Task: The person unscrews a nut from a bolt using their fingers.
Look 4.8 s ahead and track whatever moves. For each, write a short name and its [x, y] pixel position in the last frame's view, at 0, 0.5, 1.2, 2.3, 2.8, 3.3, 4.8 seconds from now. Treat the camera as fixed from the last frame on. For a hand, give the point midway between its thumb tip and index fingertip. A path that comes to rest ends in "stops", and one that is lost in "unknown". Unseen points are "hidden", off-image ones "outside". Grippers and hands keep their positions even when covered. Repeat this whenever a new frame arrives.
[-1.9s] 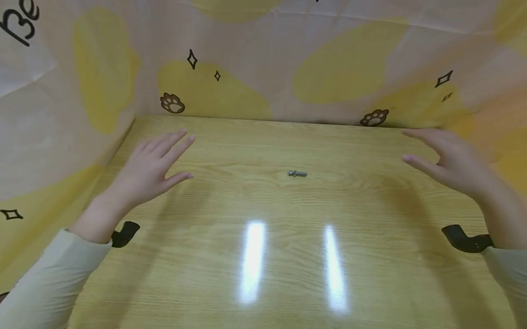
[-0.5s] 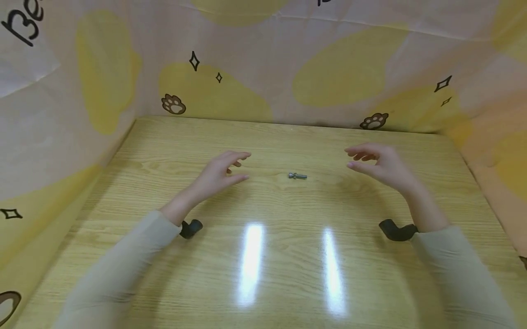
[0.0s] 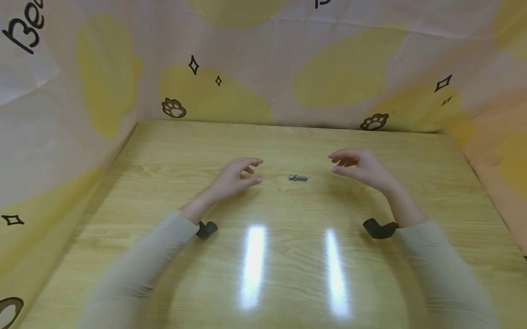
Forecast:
left hand: [259, 171] [273, 170] [286, 174] [291, 177] [293, 173] [294, 173] [293, 178]
right hand: [328, 163] [310, 169] [295, 174] [292, 179] [295, 169] [298, 171] [298, 174]

